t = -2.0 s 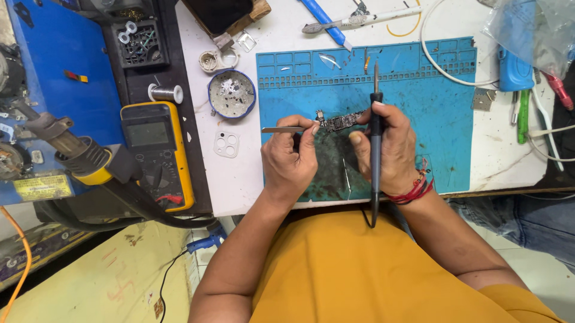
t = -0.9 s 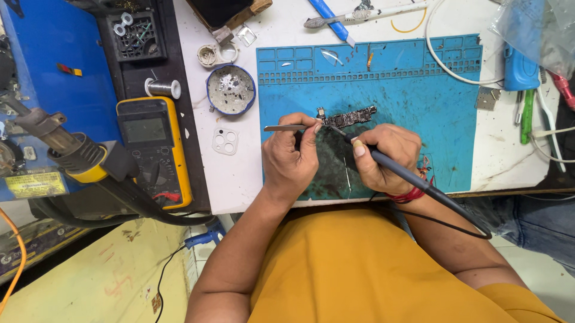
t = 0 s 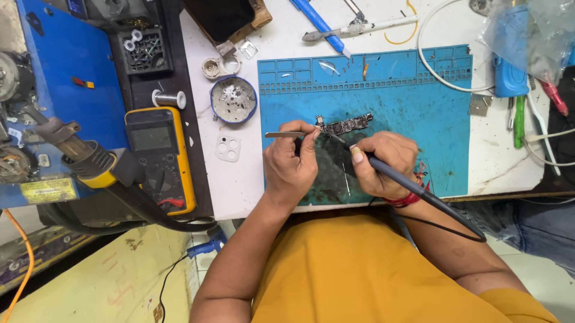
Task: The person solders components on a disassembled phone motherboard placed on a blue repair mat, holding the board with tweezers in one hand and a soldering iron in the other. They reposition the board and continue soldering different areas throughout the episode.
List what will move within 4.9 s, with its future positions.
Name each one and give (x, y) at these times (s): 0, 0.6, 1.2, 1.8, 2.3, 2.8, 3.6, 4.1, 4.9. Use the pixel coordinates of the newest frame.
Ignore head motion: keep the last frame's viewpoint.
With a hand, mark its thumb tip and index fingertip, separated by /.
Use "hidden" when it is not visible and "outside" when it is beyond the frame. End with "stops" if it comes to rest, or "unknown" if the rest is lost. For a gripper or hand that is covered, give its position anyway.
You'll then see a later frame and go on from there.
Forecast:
dark grey soldering iron: (394, 176) (394, 175) (392, 173) (393, 175) (391, 175) (393, 174) (392, 174) (391, 173) (408, 177)

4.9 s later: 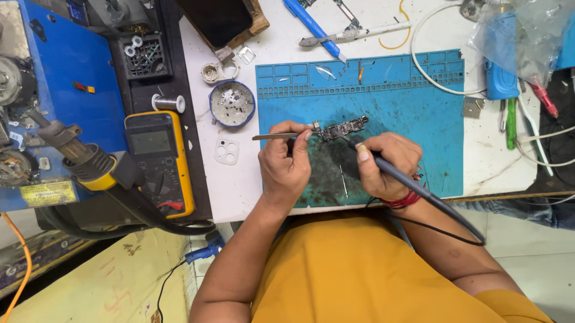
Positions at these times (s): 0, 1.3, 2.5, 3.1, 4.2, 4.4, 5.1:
dark grey soldering iron: (404, 179) (395, 178) (390, 178) (391, 177) (358, 157) (374, 157) (393, 181)
phone motherboard: (341, 129) (336, 121) (335, 121) (336, 121) (323, 120) stops
right hand: (362, 145)/(365, 149) (354, 146)/(358, 151) (349, 147)/(354, 150) (350, 147)/(355, 151) (337, 141)/(342, 119) (351, 136)/(361, 121) (354, 150)/(358, 155)

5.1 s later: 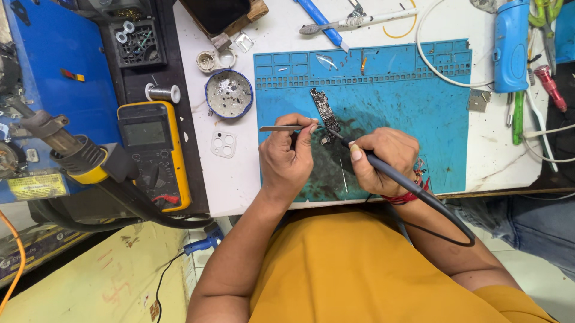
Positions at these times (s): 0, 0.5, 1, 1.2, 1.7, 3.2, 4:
dark grey soldering iron: (394, 175) (394, 175) (393, 176) (394, 175) (397, 159) (397, 171) (398, 170)
metal tweezers: (290, 127) (290, 128) (290, 127) (290, 128) (286, 94) (297, 96) (295, 95)
left hand: (312, 124)/(306, 121) (311, 124)/(307, 122) (312, 124)/(307, 122) (312, 124)/(306, 121) (306, 101)/(300, 92) (317, 105)/(310, 98) (315, 104)/(308, 99)
right hand: (355, 143)/(359, 148) (354, 144)/(358, 148) (354, 145)/(357, 149) (354, 146)/(360, 150) (358, 138)/(368, 130) (359, 142)/(364, 145) (359, 140)/(365, 144)

